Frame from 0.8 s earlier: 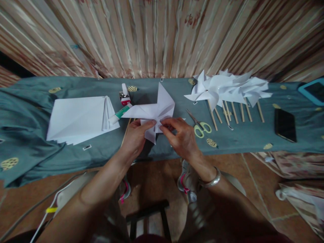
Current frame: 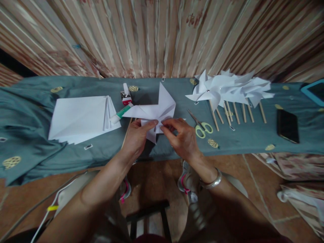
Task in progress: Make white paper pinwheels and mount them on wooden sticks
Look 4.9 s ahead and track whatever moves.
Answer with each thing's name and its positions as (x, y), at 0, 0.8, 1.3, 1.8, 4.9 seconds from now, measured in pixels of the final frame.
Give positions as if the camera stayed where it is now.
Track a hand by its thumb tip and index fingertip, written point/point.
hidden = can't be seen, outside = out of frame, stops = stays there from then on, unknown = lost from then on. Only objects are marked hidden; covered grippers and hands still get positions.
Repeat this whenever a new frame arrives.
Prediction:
white paper pinwheel: (157, 116) (147, 111) (60, 99) (45, 101) (83, 101)
small red thumbtack box: (126, 97) (126, 97) (126, 97) (124, 103) hidden
left hand: (159, 122)/(157, 118) (148, 117)/(144, 115) (66, 100)/(56, 94) (50, 101)/(42, 98) (82, 103)/(87, 106)
right hand: (162, 128)/(161, 126) (161, 127)/(159, 121) (156, 123)/(153, 119) (124, 94)/(122, 93) unknown

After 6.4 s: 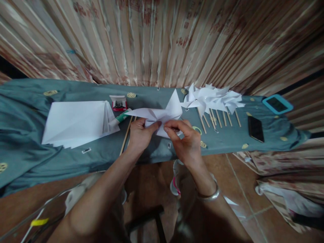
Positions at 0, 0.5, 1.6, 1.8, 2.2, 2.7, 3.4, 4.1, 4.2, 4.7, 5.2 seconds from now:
white paper pinwheel: (161, 117) (161, 119) (161, 121) (161, 122) (162, 124) (162, 121) (161, 122) (162, 123) (162, 123) (162, 125) (162, 126)
left hand: (161, 123)/(158, 123) (162, 125)/(159, 125) (162, 126)/(160, 125) (162, 127)/(160, 126) (163, 127)/(161, 126) stops

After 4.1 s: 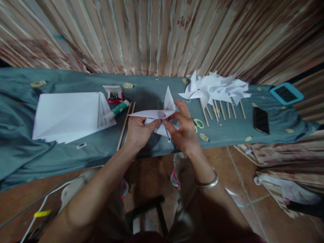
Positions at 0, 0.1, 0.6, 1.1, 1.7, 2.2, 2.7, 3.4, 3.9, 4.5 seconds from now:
white paper pinwheel: (160, 115) (160, 115) (160, 118) (160, 119) (160, 117) (161, 117) (162, 118) (161, 120) (161, 119) (160, 123)
metal thumbtack: (163, 120) (162, 120) hidden hidden hidden hidden hidden hidden hidden (159, 126)
left hand: (161, 120)/(160, 119) (161, 121)/(160, 118) (160, 121)/(159, 117) (162, 122)/(160, 119) (162, 121)/(160, 116) (162, 122)/(159, 118) (162, 122)/(159, 119) (160, 121)/(157, 122) (159, 121)/(156, 121) (161, 128)/(159, 126)
right hand: (163, 120)/(164, 122) (162, 120)/(163, 122) (162, 121)/(162, 121) (163, 121)/(163, 120) (162, 121)/(163, 121) (161, 121)/(183, 97) (162, 121)/(177, 98) (163, 120)/(168, 109) (162, 120)/(170, 107) (161, 124)/(166, 115)

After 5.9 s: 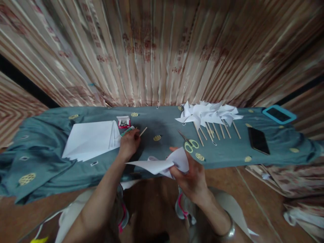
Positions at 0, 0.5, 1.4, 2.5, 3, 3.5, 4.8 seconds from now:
white paper pinwheel: (164, 165) (167, 170) (167, 161) (168, 164) (166, 165) (166, 166) (163, 152)
wooden stick: (141, 134) (147, 138) (170, 150) hidden hidden (172, 155) hidden
right hand: (172, 164)/(170, 151) (182, 166)/(183, 152) (184, 162)/(192, 143) (188, 167)/(195, 144) (189, 168)/(193, 147) (187, 169)/(192, 146) (163, 154)/(164, 153)

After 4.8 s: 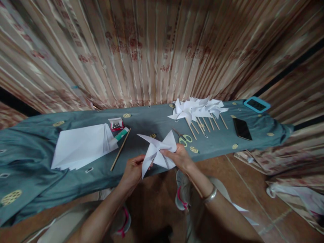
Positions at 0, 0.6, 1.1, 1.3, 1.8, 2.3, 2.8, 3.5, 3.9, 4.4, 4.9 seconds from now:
white paper pinwheel: (159, 149) (149, 156) (142, 156) (143, 157) (143, 157) (144, 156) (142, 157) (143, 157) (144, 151) (143, 143) (137, 116)
wooden stick: hidden (135, 206) (140, 207) (146, 204) (145, 204) (144, 202) (142, 201) (146, 201) (144, 197) (145, 187) (144, 153)
metal thumbtack: hidden hidden hidden hidden hidden hidden hidden hidden hidden (145, 143) (138, 116)
left hand: (155, 163)/(153, 162) (151, 175)/(149, 174) (147, 177)/(147, 177) (148, 175)/(149, 174) (147, 175)/(150, 174) (145, 173)/(149, 175) (146, 171)/(148, 177) (146, 172)/(150, 175) (146, 172)/(149, 169) (147, 162)/(150, 162) (144, 134)/(144, 133)
right hand: (159, 151)/(160, 150) (150, 158)/(151, 155) (143, 158)/(147, 153) (147, 157)/(147, 150) (148, 157)/(148, 152) (148, 157)/(148, 152) (148, 157)/(149, 153) (148, 157)/(148, 152) (147, 151)/(149, 138) (148, 138)/(150, 125) (150, 155)/(150, 151)

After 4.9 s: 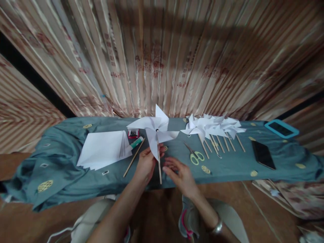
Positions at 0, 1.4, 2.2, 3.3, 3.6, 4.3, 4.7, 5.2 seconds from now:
white paper pinwheel: (156, 130) (172, 131) (177, 129) (183, 138) (181, 140) (180, 137) (182, 138) (186, 142)
wooden stick: (159, 165) (166, 155) (168, 150) (170, 169) (168, 174) (167, 172) (168, 170) (169, 174)
metal thumbtack: (157, 130) (172, 131) hidden (183, 138) (181, 140) (180, 138) (182, 138) (186, 142)
left hand: (162, 147)/(160, 146) (170, 158)/(167, 154) (172, 156)/(169, 152) (175, 169)/(172, 165) (174, 170)/(171, 166) (173, 168)/(171, 165) (173, 168)/(171, 164) (176, 172)/(174, 169)
right hand: (164, 168)/(163, 163) (185, 146)/(192, 132) (175, 149)/(175, 152) (198, 148)/(202, 132) (197, 151)/(194, 139) (209, 155)/(205, 141) (199, 157)/(191, 147) (205, 150)/(202, 149)

